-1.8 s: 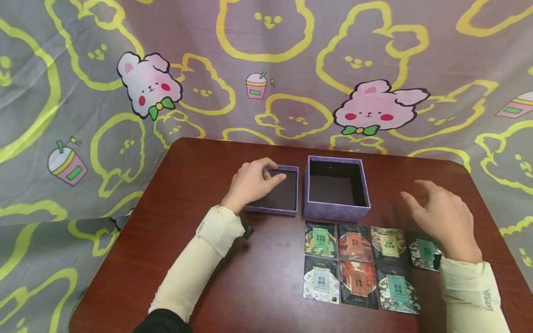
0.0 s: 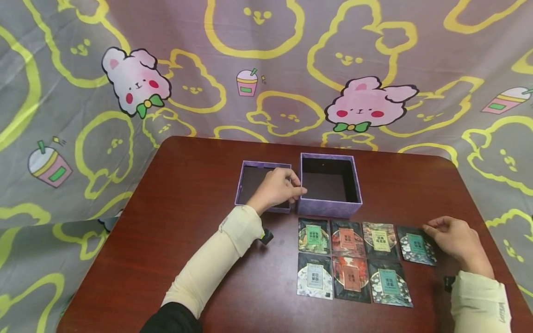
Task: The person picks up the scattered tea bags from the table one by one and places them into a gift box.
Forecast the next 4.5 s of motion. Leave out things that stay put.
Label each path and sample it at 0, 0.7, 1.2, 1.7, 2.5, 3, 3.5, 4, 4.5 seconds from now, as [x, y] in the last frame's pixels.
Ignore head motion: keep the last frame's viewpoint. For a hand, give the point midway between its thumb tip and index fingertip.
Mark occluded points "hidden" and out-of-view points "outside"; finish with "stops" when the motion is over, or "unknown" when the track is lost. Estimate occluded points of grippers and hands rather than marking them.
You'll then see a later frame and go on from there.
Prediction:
teal-label tea bag: [416, 246] [417, 245] [418, 245] [422, 242] [432, 221] [414, 199] [391, 185] [359, 175] [333, 170]
right hand: [429, 228] [429, 234] [433, 233] [439, 228] [444, 205] [423, 186] [401, 172] [370, 161] [342, 155]

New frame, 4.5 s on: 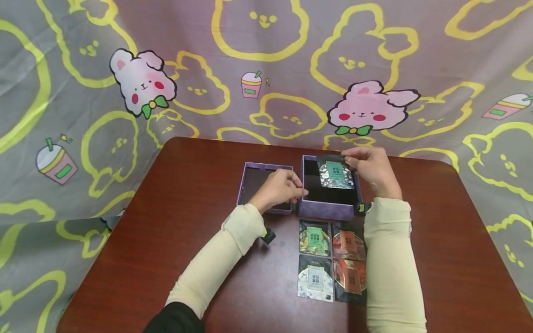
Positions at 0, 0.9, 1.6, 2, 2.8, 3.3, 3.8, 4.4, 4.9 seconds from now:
teal-label tea bag: [336, 172] [329, 173] [317, 189] stops
right hand: [345, 157] [340, 158] [345, 163] [361, 167] [393, 185] [395, 200] [397, 217] [395, 225] [394, 230]

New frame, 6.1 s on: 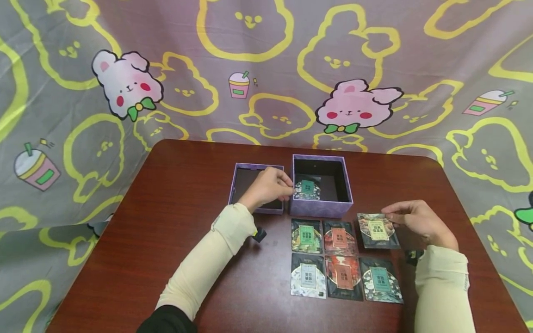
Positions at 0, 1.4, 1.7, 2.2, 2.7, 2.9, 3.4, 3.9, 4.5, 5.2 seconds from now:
yellow-label tea bag: [378, 230] [375, 199] [365, 192] [350, 184] [330, 176] [325, 172] [323, 164] [315, 184] stops
right hand: [386, 216] [385, 182] [374, 176] [358, 168] [340, 161] [336, 157] [335, 149] [331, 154] [342, 155] [364, 163]

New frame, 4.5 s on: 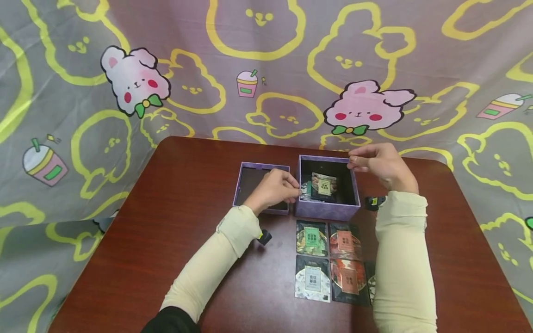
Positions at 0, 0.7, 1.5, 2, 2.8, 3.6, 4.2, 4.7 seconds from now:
salmon-red tea bag: [345, 240] [345, 240] [345, 240] [345, 240] [345, 240] [346, 242] [349, 239] [358, 238]
right hand: [351, 157] [373, 165] [368, 205] [358, 219] [353, 230] [353, 234] [360, 227] [370, 223]

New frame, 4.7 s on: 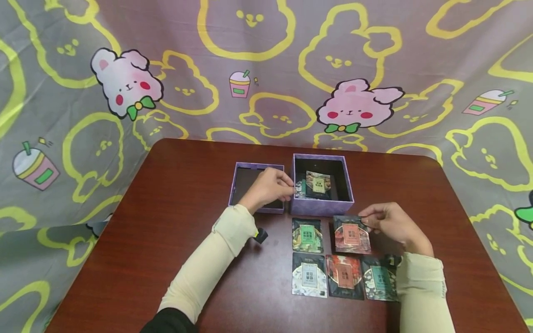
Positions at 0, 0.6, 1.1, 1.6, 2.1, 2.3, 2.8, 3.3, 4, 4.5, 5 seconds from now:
salmon-red tea bag: [351, 234] [360, 226] [350, 205] [340, 188] [332, 170] [329, 167] [312, 184] stops
right hand: [363, 219] [371, 211] [362, 190] [351, 174] [343, 158] [342, 154] [342, 155] [358, 162] [364, 180] [350, 193] [334, 215]

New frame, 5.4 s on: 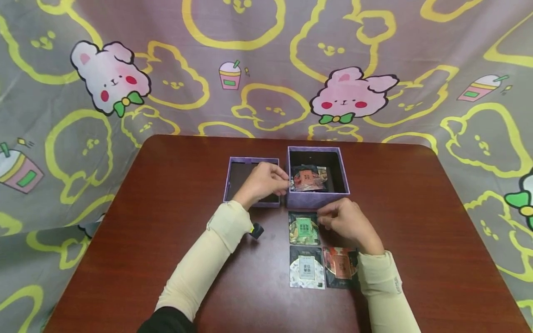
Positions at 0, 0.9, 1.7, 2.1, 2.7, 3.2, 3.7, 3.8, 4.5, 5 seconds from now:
light green tea bag: [304, 228] [300, 228] [300, 224] [303, 224] [320, 217] [321, 201] [318, 178] [317, 176] [304, 184] [304, 184]
right hand: [318, 219] [315, 224] [319, 220] [325, 221] [336, 201] [337, 184] [331, 161] [331, 158] [327, 150] [349, 163]

